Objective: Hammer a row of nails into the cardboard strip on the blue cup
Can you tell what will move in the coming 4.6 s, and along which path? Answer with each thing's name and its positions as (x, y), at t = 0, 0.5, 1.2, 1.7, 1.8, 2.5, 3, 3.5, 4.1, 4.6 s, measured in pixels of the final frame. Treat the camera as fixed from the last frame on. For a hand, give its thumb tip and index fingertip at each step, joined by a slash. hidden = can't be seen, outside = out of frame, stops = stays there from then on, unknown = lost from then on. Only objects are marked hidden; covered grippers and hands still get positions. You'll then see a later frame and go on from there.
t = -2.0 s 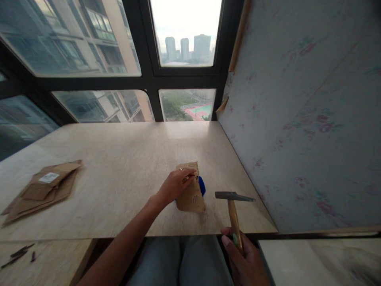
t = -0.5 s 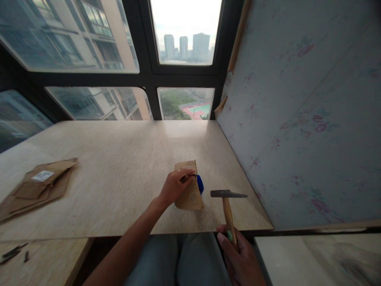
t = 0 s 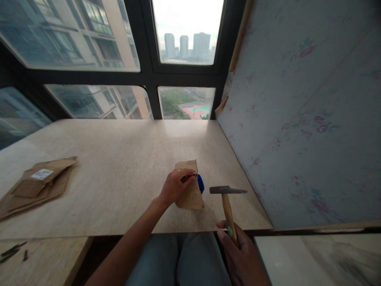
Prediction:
wooden-handled hammer: (229, 216) (221, 185) (219, 186) (215, 187) (216, 186) (215, 185) (218, 192) (220, 193) (210, 190) (213, 187)
left hand: (192, 176)/(194, 173) (193, 177)/(194, 173) (192, 178)/(193, 174) (193, 178)/(194, 173) (193, 178)/(194, 174) (192, 178)/(194, 173) (194, 184)/(191, 166) (199, 208)/(191, 169) stops
right hand: (221, 227)/(217, 226) (220, 193)/(213, 192) (218, 194)/(213, 196) (213, 193)/(211, 201) (213, 192)/(212, 200) (212, 193)/(211, 200) (216, 196)/(212, 201) (218, 198)/(214, 203) (207, 194)/(208, 202) (210, 193)/(211, 203)

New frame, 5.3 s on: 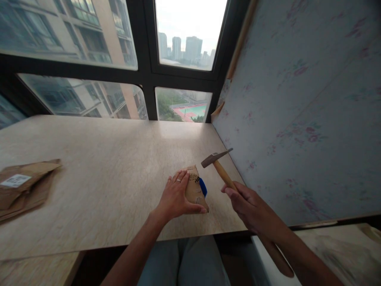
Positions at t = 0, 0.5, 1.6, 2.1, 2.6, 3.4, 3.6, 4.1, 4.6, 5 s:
wooden-handled hammer: (229, 183) (221, 182) (215, 191) stops
left hand: (204, 211)/(192, 173) (203, 206)/(193, 174) (196, 178)/(201, 178) (195, 180)/(199, 180) (195, 181)/(199, 180) (198, 180)/(200, 180) (197, 180)/(200, 180) (196, 180)/(199, 178) (193, 180)/(197, 180) (193, 181)/(196, 181)
right hand: (225, 188)/(223, 195) (209, 186)/(211, 183) (203, 195)/(207, 189) stops

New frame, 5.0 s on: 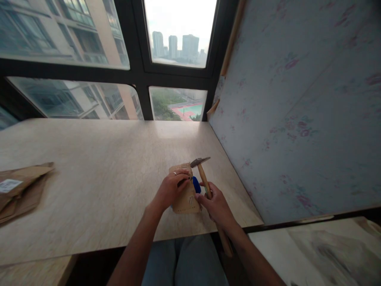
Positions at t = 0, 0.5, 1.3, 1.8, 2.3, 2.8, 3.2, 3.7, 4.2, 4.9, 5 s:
wooden-handled hammer: (207, 188) (215, 185) (213, 189) (209, 189) (210, 189) (207, 200) (205, 201) (208, 200) (209, 190) (206, 190) (211, 188)
left hand: (187, 180)/(190, 180) (188, 181)/(191, 179) (187, 180)/(191, 181) (187, 181)/(191, 182) (187, 180)/(192, 181) (187, 180)/(191, 181) (188, 181)/(190, 177) (193, 213)/(191, 171) stops
right hand: (198, 194)/(199, 186) (212, 190)/(207, 190) (210, 194)/(207, 198) (208, 195)/(206, 200) (209, 196)/(206, 200) (195, 204)/(204, 192) (196, 205)/(199, 195) (197, 203)/(201, 195) (209, 194)/(203, 198) (207, 194)/(204, 202) (209, 192)/(204, 198)

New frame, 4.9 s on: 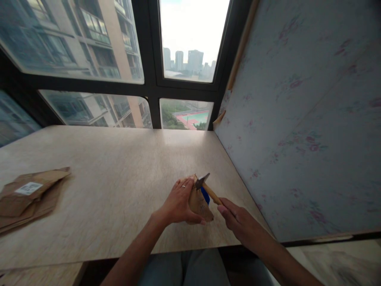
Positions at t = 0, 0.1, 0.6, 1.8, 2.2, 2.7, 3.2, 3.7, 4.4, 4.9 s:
wooden-handled hammer: (217, 200) (222, 198) (220, 191) (224, 190) (210, 190) (208, 191) (214, 195) (221, 209) stops
left hand: (204, 224)/(200, 179) (204, 225)/(200, 179) (203, 224)/(199, 180) (204, 226)/(200, 183) (204, 225)/(200, 185) (204, 225)/(200, 186) (204, 214)/(200, 183) (201, 197)/(203, 187) (203, 194)/(204, 192) (198, 193)/(202, 194)
right hand: (219, 205)/(215, 212) (220, 203)/(215, 209) (219, 197)/(214, 202) (217, 191)/(215, 192) (201, 196)/(201, 189) (201, 199)/(199, 191) (202, 202)/(206, 194) (206, 207)/(214, 207) stops

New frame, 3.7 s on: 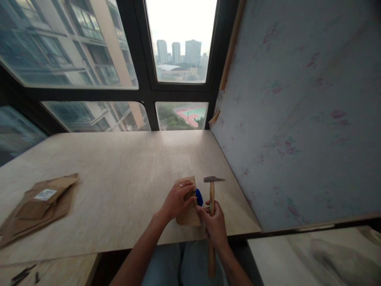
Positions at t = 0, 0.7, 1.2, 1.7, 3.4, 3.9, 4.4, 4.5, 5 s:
wooden-handled hammer: (212, 207) (211, 207) (212, 207) (215, 206) (229, 213) (225, 222) (220, 232) (219, 235) (226, 244)
small dark nail: (37, 277) (37, 277) (37, 277) (37, 277) (37, 277) (38, 284) (38, 280) (46, 272) (159, 199)
left hand: (194, 197)/(196, 187) (195, 194)/(197, 192) (191, 194)/(195, 194) (192, 194)/(194, 194) (149, 210)/(149, 199) outside/(40, 279) (34, 280)/(40, 282) (46, 268)/(51, 269) (160, 199)/(162, 203)
right hand: (199, 206)/(206, 205) (199, 207)/(206, 205) (200, 206)/(206, 203) (204, 207)/(209, 204) (215, 219)/(221, 218) unknown

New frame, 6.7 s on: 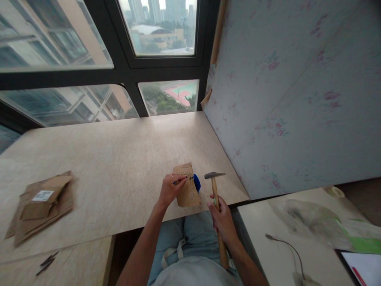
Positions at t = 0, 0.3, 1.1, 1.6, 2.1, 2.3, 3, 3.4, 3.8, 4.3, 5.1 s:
wooden-handled hammer: (216, 200) (217, 202) (215, 201) (215, 199) (217, 194) (215, 192) (209, 192) (209, 193) (211, 191) (210, 193) (213, 199)
left hand: (185, 178)/(187, 178) (186, 179)/(188, 179) (187, 179)/(188, 179) (185, 179)/(188, 179) (186, 180)/(189, 179) (187, 180)/(189, 179) (187, 180)/(190, 180) (187, 180)/(190, 180) (188, 180)/(190, 180) (188, 181)/(190, 181) (194, 204)/(181, 171)
right hand: (209, 201)/(210, 197) (210, 202)/(210, 198) (208, 203)/(209, 199) (208, 199)/(209, 195) (209, 197)/(210, 191) (209, 197)/(207, 190) (205, 197)/(200, 191) (206, 197)/(201, 193) (207, 195)/(202, 190) (207, 198)/(203, 192) (204, 203)/(207, 197)

